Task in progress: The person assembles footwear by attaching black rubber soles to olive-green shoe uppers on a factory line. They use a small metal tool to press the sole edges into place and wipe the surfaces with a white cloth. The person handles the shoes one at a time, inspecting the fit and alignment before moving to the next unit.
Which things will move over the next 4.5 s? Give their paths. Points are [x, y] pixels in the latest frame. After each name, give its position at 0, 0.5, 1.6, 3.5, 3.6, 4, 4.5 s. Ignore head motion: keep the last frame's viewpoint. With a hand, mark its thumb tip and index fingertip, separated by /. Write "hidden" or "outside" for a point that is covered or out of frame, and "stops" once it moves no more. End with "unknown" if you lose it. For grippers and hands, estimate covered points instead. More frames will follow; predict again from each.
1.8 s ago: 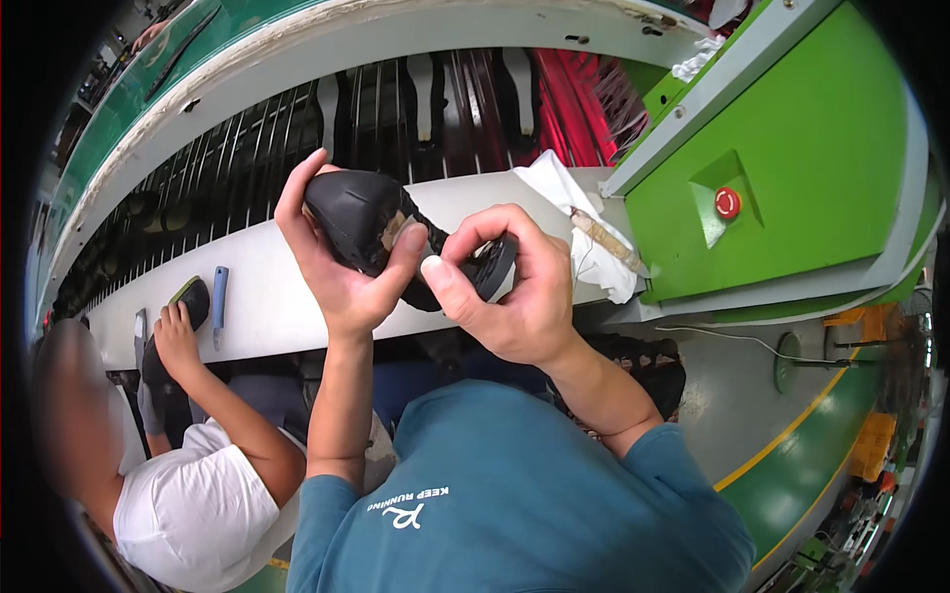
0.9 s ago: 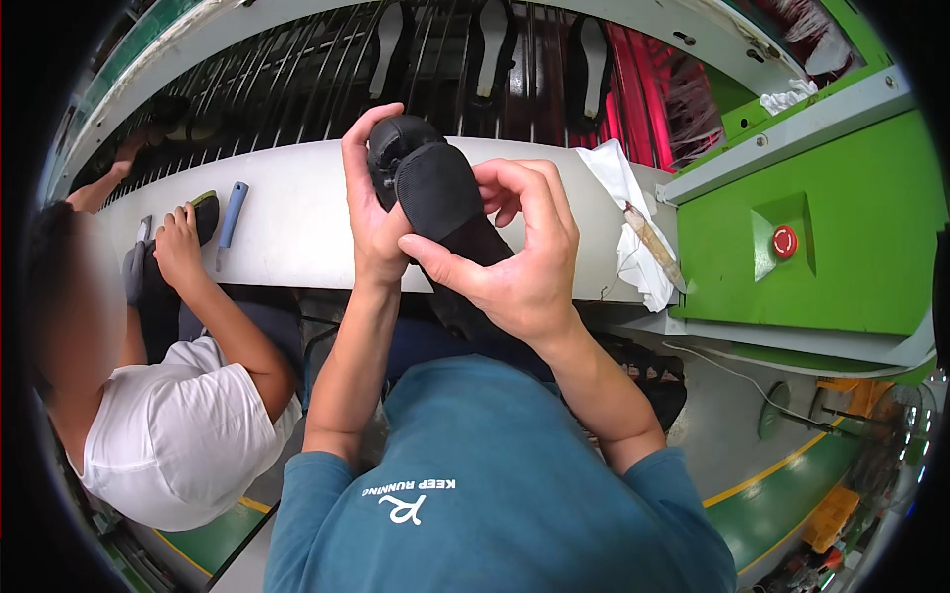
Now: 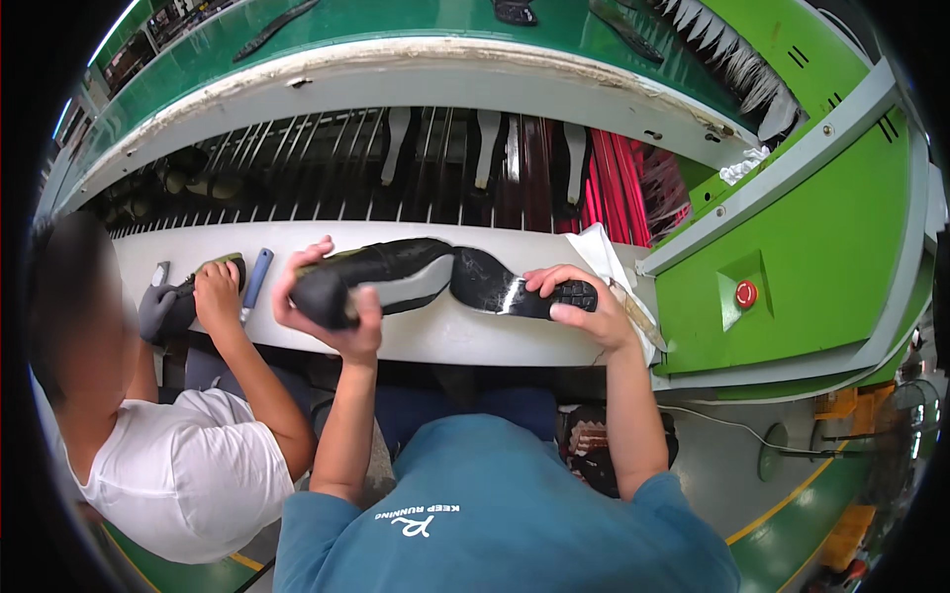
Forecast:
black polka-dot and olive shoe upper: [371, 280] [445, 316] [456, 300] [405, 338] [408, 337] [403, 344] [400, 349]
black rubber sole: [520, 288] [517, 308] [522, 251] [502, 289] stops
left hand: [370, 286]/[291, 274] [443, 343]/[397, 295] [468, 245]/[450, 209] [435, 319]/[393, 273] [439, 321]/[400, 279] [434, 323]/[396, 290] [425, 334]/[389, 308]
right hand: [552, 316]/[548, 297] [487, 274]/[499, 259] [476, 207]/[490, 211] [467, 200]/[507, 151] [453, 195]/[495, 144] [495, 141]/[499, 137] [461, 159]/[483, 127]

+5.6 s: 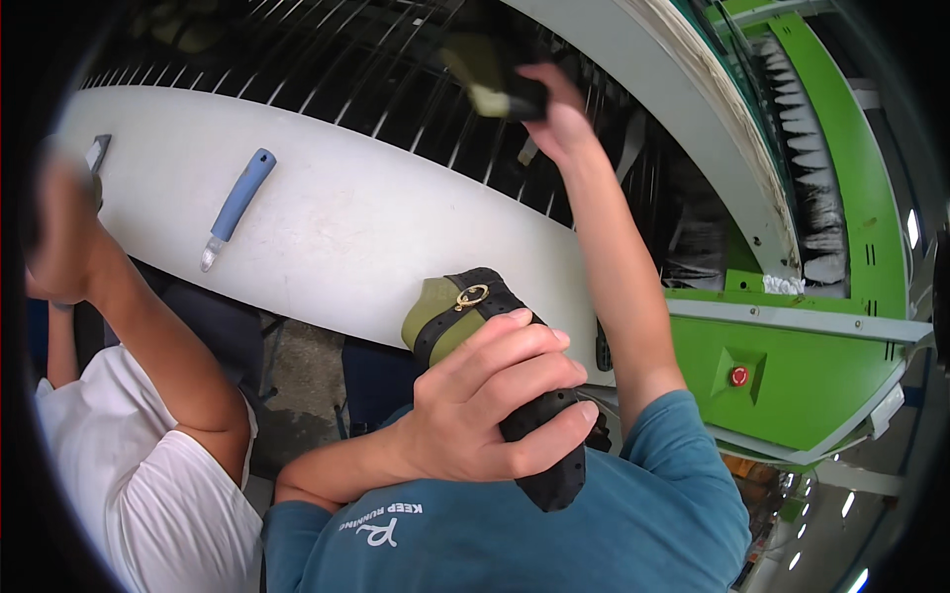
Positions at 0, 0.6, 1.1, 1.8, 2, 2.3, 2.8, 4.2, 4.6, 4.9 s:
black polka-dot and olive shoe upper: [497, 378] [510, 295] [532, 284] stops
black rubber sole: [603, 341] [617, 295] [653, 306] hidden outside stops
black rubber sole: hidden hidden hidden hidden hidden outside [397, 215] [397, 222] [402, 221] [397, 215]
olive and black shoe upper on a last: [490, 77] [456, 51] stops
olive and black shoe upper on a last: [631, 144] [631, 144] [631, 144] [631, 144] [621, 140] [609, 135] [593, 129] [675, 202] [677, 189] [597, 130]
left hand: [561, 401]/[587, 406] [536, 299]/[526, 221] outside unknown
right hand: [516, 65]/[506, 59] [583, 321]/[618, 280] [631, 316]/[646, 271] unknown

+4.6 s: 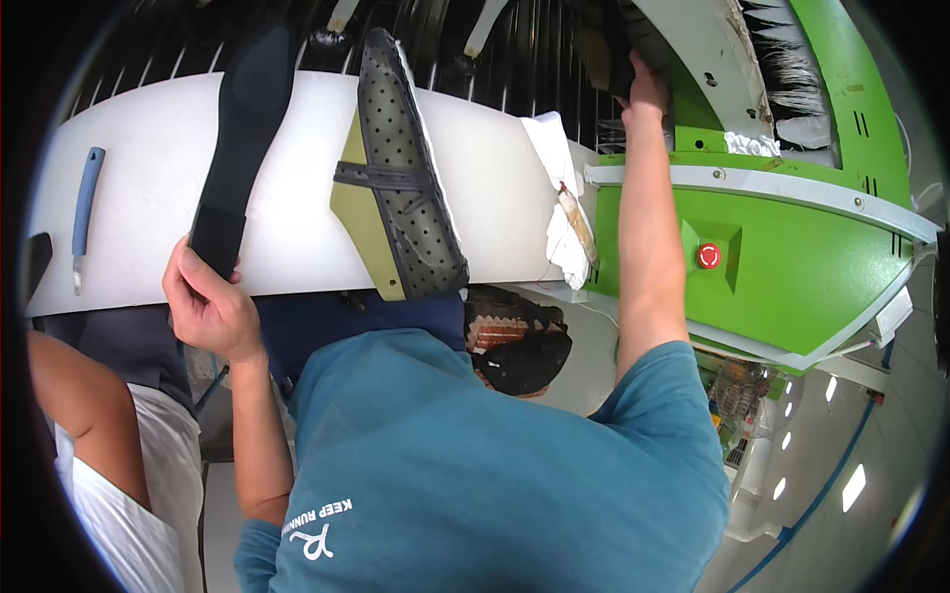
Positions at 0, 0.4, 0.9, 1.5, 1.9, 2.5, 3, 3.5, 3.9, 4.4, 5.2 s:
black rubber sole: [242, 148] [238, 143] [241, 143] [247, 149] [242, 153] [246, 137] [254, 135] [244, 149] [226, 166] [513, 123] [471, 92]
olive and black shoe upper on a last: [484, 27] [484, 27] [484, 27] [484, 27] [484, 27] outside outside outside outside stops
olive and black shoe upper on a last: [606, 52] outside [573, 17] [570, 24] stops
left hand: [186, 253]/[190, 235] [182, 250]/[189, 235] [189, 250]/[192, 233] [189, 264]/[193, 245] [187, 272]/[188, 256] [191, 247]/[191, 234] [204, 234]/[201, 224] [200, 241]/[201, 231] [165, 256]/[185, 233] [502, 307]/[512, 284] [418, 249]/[424, 247]
right hand: [629, 52]/[632, 56] [431, 35]/[504, 9] [535, 29]/[571, 8] [582, 69]/[626, 52] [589, 24]/[620, 23] [292, 14]/outside outside outside [505, 32]/[487, 28] [575, 76]/[445, 67] [481, 128]/[515, 89]

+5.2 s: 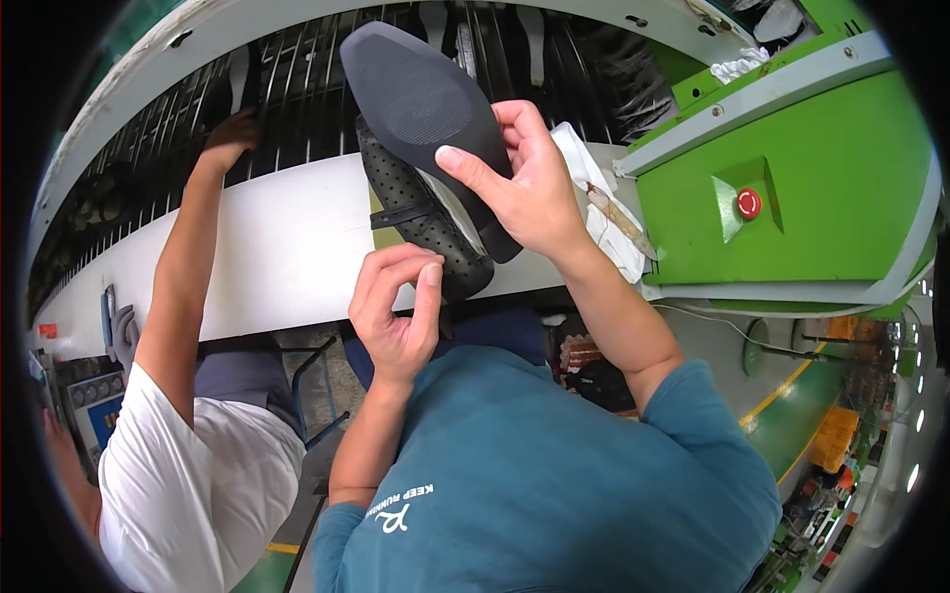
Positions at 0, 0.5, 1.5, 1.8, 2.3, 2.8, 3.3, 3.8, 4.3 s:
black polka-dot and olive shoe upper: [419, 215] [419, 215] [419, 215] [419, 215] [419, 215] [427, 174] [430, 196] [424, 169] [431, 194]
black rubber sole: [433, 136] [433, 196] [444, 240] [456, 260] [529, 228] [544, 229] [527, 232] [481, 257] [483, 268]
left hand: [432, 263]/[435, 260] [289, 137]/[400, 81] [300, 166]/[405, 150] [350, 156]/[436, 185] [381, 126]/[328, 123] [417, 118]/[387, 77] [424, 137]/[425, 85] [417, 163]/[448, 116] [473, 217]/[459, 120]
right hand: [442, 159]/[472, 120] [470, 231]/[481, 191] [485, 244]/[464, 179] [483, 264]/[465, 206] [532, 204]/[521, 186] [552, 202]/[537, 185] [546, 217]/[525, 208] [500, 255]/[498, 253] [484, 268]/[500, 278]

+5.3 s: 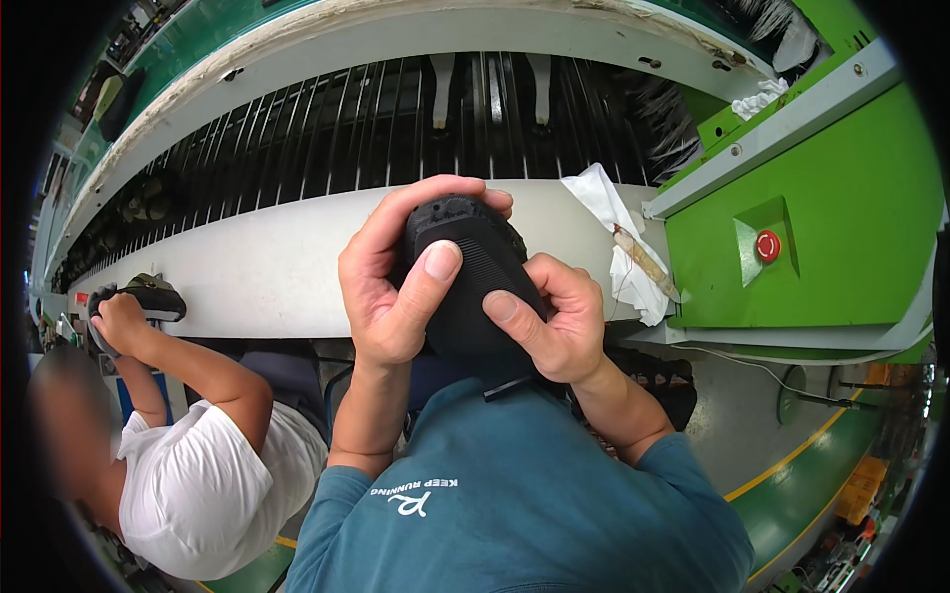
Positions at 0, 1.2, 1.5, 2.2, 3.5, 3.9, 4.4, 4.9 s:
black polka-dot and olive shoe upper: [453, 230] [454, 272] [447, 276] [467, 269] [481, 225] [426, 262] [379, 317] [394, 329]
black rubber sole: [478, 296] [481, 328] [469, 333] [485, 300] [502, 218] [437, 278] [392, 338] [408, 353]
left hand: [454, 251]/[467, 180] [464, 294]/[476, 232] [441, 321]/[459, 221] [442, 233]/[486, 200] [450, 160]/[476, 144] [361, 277]/[414, 195] [332, 349]/[355, 279] [371, 366]/[375, 307]
right hand: [489, 302]/[500, 308] [487, 338]/[503, 335] [474, 347]/[492, 337] [477, 304]/[499, 292] [472, 202]/[502, 198] [466, 270]/[487, 260] [404, 331]/[433, 312] [426, 340]/[473, 328]

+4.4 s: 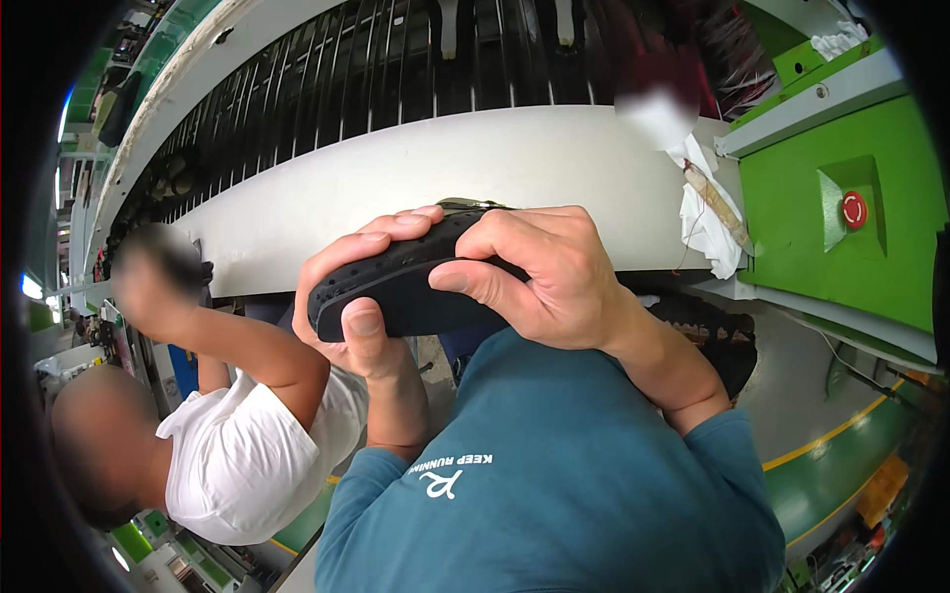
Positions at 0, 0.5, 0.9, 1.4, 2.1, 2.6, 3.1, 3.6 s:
black polka-dot and olive shoe upper: [416, 267] [437, 276] [496, 315] [544, 294] [556, 251] [554, 252] [550, 255] [527, 245]
black rubber sole: [423, 296] [443, 315] [503, 350] [553, 325] [573, 277] [568, 278] [557, 275] [547, 271]
left hand: [348, 318]/[377, 229] [392, 339]/[400, 261] [527, 385]/[520, 284] [550, 367]/[571, 248] [557, 313]/[582, 185] [545, 306]/[582, 190] [546, 274]/[574, 174] [526, 264]/[560, 164]
right hand: [438, 287]/[474, 263] [466, 296]/[523, 280] [504, 387]/[460, 244] [534, 375]/[510, 210] [527, 311]/[529, 169] [527, 294]/[528, 177] [531, 258]/[524, 161] [631, 236]/[593, 127]

